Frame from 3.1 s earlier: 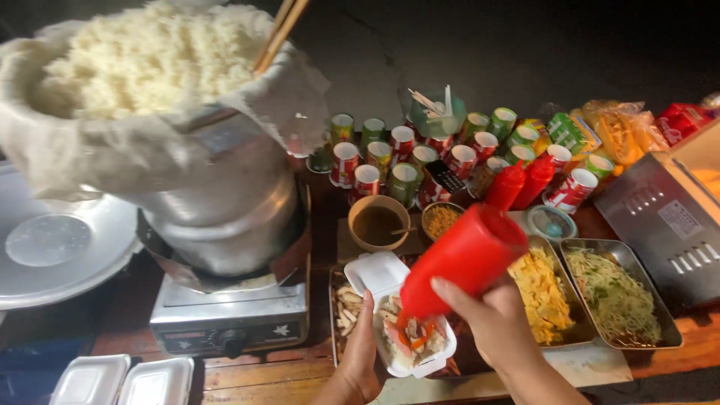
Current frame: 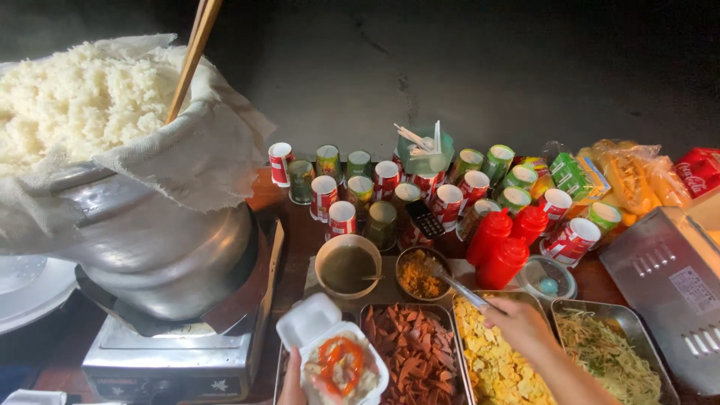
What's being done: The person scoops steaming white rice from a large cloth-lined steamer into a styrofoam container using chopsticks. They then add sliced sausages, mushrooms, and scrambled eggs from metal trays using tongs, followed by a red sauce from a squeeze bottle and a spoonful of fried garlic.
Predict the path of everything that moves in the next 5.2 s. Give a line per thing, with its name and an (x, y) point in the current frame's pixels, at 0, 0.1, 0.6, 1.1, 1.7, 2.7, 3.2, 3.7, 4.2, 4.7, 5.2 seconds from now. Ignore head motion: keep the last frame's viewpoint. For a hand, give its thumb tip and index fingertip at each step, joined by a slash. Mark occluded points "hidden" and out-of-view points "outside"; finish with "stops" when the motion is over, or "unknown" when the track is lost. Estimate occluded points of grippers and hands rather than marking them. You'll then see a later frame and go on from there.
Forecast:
white foam clamshell box with rice, sauce and egg: (333, 354) (336, 353) (343, 351) (319, 384) (357, 384) (361, 369) (356, 373) stops
metal tongs: (477, 299) (467, 296) (439, 361) outside (529, 399) (518, 379) (524, 372) outside (467, 401) (512, 380) (521, 371)
left hand: (293, 347)/(355, 343) (302, 343)/(338, 336) (306, 337)/(349, 335) (280, 368)/(307, 352) (322, 367)/(363, 368) (347, 362)/(361, 357) (341, 363)/(353, 357) (340, 364)/(360, 357) (339, 367)/(358, 361) stops
right hand: (486, 312)/(484, 307) (490, 314)/(482, 313) (477, 401)/(466, 374) outside outside outside/(547, 395) outside/(554, 398) outside outside (528, 401)/(536, 385) (538, 401)/(540, 382)

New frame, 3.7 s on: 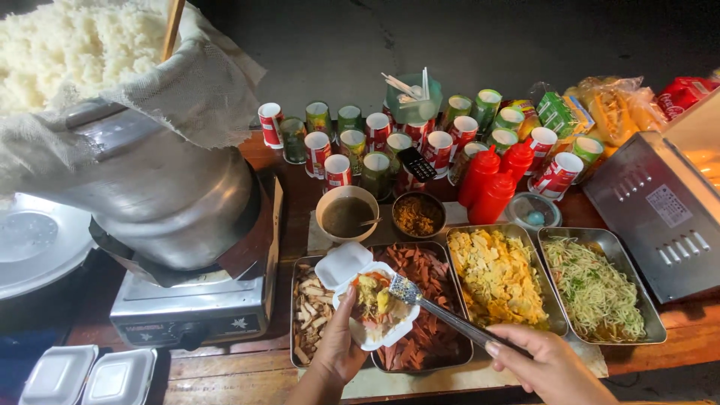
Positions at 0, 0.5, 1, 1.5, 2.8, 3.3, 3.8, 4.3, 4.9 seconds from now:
white foam clamshell box with rice, sauce and egg: (369, 297) (369, 299) (363, 301) (367, 301) (361, 300) (348, 297) (354, 305) (351, 308) (353, 331)
metal tongs: (452, 318) (469, 309) (508, 295) (516, 285) (451, 297) (467, 319) hidden hidden hidden
left hand: (353, 288)/(371, 285) (353, 291)/(369, 289) (346, 292)/(361, 290) (350, 292)/(366, 291) (340, 289)/(362, 290) (307, 283)/(351, 279) (314, 288)/(360, 298) (317, 289)/(362, 289) (292, 284)/(364, 304)
right hand: (494, 348)/(480, 335) (507, 346)/(494, 327) (523, 310)/(530, 297) (532, 307)/(533, 293) (497, 329)/(485, 310) (466, 346)/(466, 297) (401, 286)/(393, 273) (372, 296)/(360, 296) (378, 262)/(349, 265)

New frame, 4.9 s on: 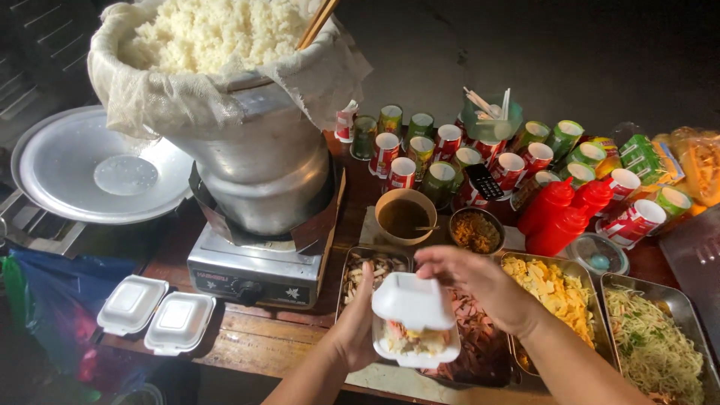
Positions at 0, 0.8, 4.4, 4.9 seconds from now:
white foam clamshell box with rice, sauce and egg: (414, 321) (396, 319) hidden hidden
white foam clamshell box for a new rice portion: hidden hidden outside (405, 189)
left hand: (364, 264)/(424, 299) (382, 279)/(401, 295) unknown
right hand: (455, 260)/(418, 260) (406, 331)/(399, 302) outside (448, 189)/(457, 195)

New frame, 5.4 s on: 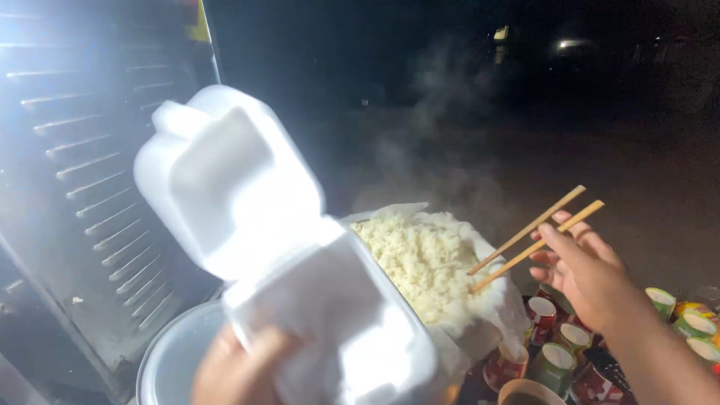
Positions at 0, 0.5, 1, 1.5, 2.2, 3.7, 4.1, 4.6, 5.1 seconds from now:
white foam clamshell box for a new rice portion: (437, 304) (260, 196) (268, 199) (253, 205) (342, 217) (279, 234) (271, 235) (293, 237) (286, 240)
pair of wooden chopsticks: (536, 240) (557, 204) (500, 260) (494, 237) (434, 126) (487, 248) (522, 219) (467, 242) (556, 189)
right hand: (550, 228)/(543, 228) (561, 150)/(549, 195) (482, 233)/(478, 263) (499, 199)/(490, 223) (405, 65)/(411, 109) (495, 208)/(480, 235) (537, 180)/(507, 208) (433, 238)/(411, 247) (574, 137)/(555, 172)

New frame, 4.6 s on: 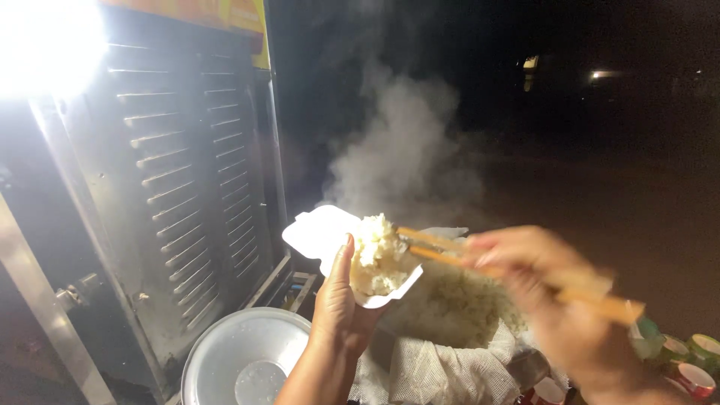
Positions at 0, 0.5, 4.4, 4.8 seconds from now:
white foam clamshell box for a new rice portion: (354, 255) (348, 257) outside outside
pair of wooden chopsticks: (518, 272) (605, 227) (583, 310) (583, 310)
left hand: (349, 236)/(366, 237) (334, 241)/(349, 238) outside outside
right hand: (505, 267)/(481, 273) (629, 179)/(609, 211) outside outside

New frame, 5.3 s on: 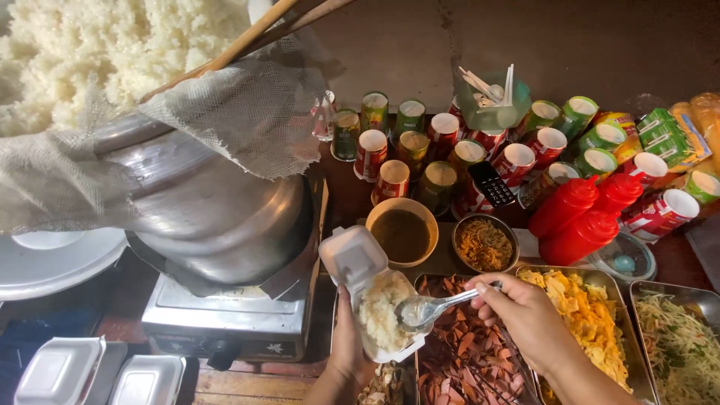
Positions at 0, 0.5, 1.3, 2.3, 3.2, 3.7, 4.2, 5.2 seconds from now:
metal tongs: hidden hidden hidden hidden (509, 381) (512, 400) outside outside
white foam clamshell box for a new rice portion: (374, 295) (385, 296) (381, 322) (408, 352) (375, 372) (392, 361) (383, 370) (373, 387)
metal spoon: (448, 301) (440, 285) (424, 246) stops
left hand: (339, 288)/(378, 281) (348, 287)/(385, 290) (345, 312)/(390, 315) (366, 336)/(418, 350) (335, 354)/(390, 359) (355, 345)/(393, 347) (344, 350)/(391, 355) (337, 373)/(382, 379)
right hand: (486, 292)/(468, 289) (476, 275)/(460, 271) (456, 274)/(457, 255) (514, 343)/(508, 302) outside/(532, 394) outside outside outside

